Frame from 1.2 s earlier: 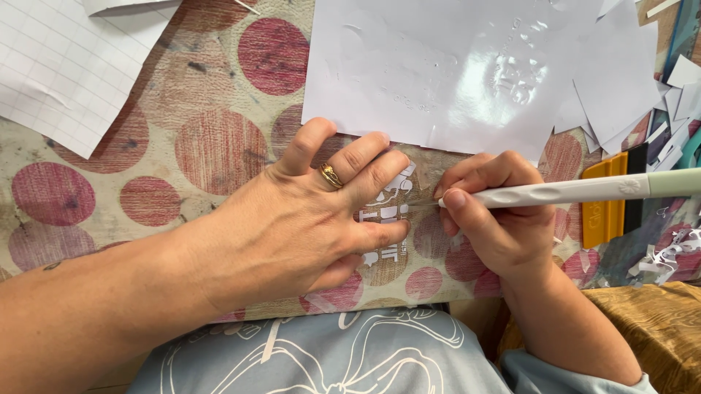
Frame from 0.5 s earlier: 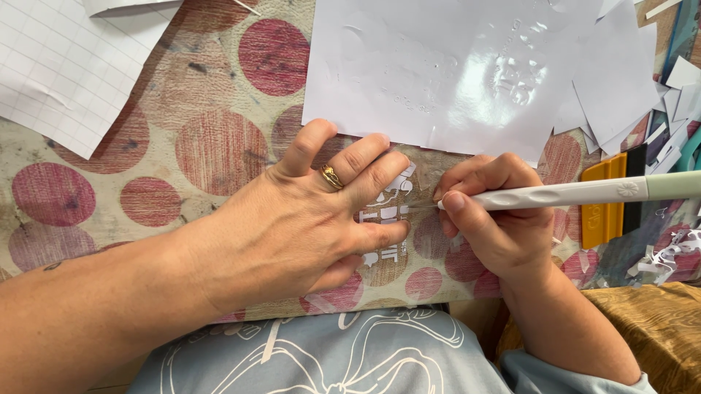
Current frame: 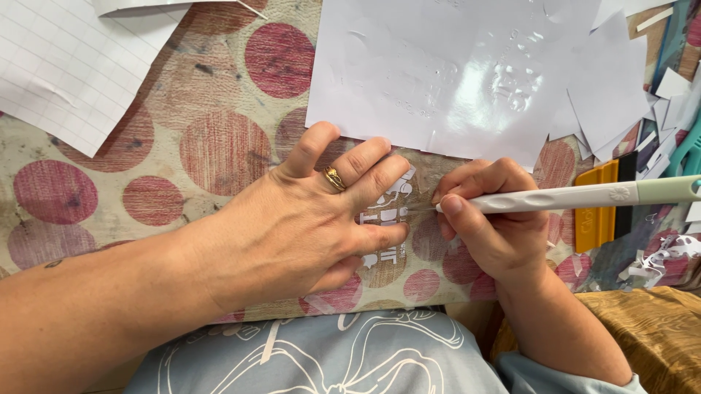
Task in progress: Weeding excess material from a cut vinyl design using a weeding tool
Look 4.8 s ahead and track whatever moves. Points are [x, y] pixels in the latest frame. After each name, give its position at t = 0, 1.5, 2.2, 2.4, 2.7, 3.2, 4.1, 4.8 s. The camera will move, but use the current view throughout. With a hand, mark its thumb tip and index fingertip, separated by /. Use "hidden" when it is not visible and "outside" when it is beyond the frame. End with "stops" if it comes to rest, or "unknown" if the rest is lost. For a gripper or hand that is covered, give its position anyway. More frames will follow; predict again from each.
white and green weeding tool: [575, 197] [573, 195] [571, 191] [573, 191] [574, 193] [567, 189] outside outside
left hand: [355, 261]/[390, 232] [355, 263]/[391, 233] [355, 265]/[390, 231] [356, 265]/[392, 232] [357, 264]/[395, 231] [356, 264]/[396, 231] [357, 269]/[409, 231] [354, 267]/[408, 232]
right hand: [447, 200]/[464, 206] [443, 201]/[460, 207] [444, 203]/[462, 211] [445, 203]/[463, 211] [446, 201]/[462, 209] [441, 202]/[457, 206] outside outside/[696, 333]

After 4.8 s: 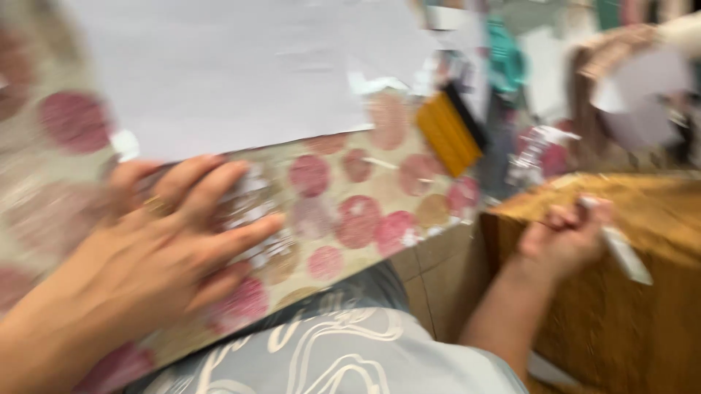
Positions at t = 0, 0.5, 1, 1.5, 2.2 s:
white and green weeding tool: [616, 241] [400, 162] [375, 153] [371, 144] [408, 132]
left hand: [241, 272]/[273, 221] [242, 268]/[268, 221] [237, 260]/[257, 226] [243, 268]/[261, 226] [240, 268]/[266, 221]
right hand: [596, 203]/[593, 204] [308, 191]/[317, 184] [289, 187]/[304, 184] [288, 185]/[304, 182] [339, 162]/[354, 157]

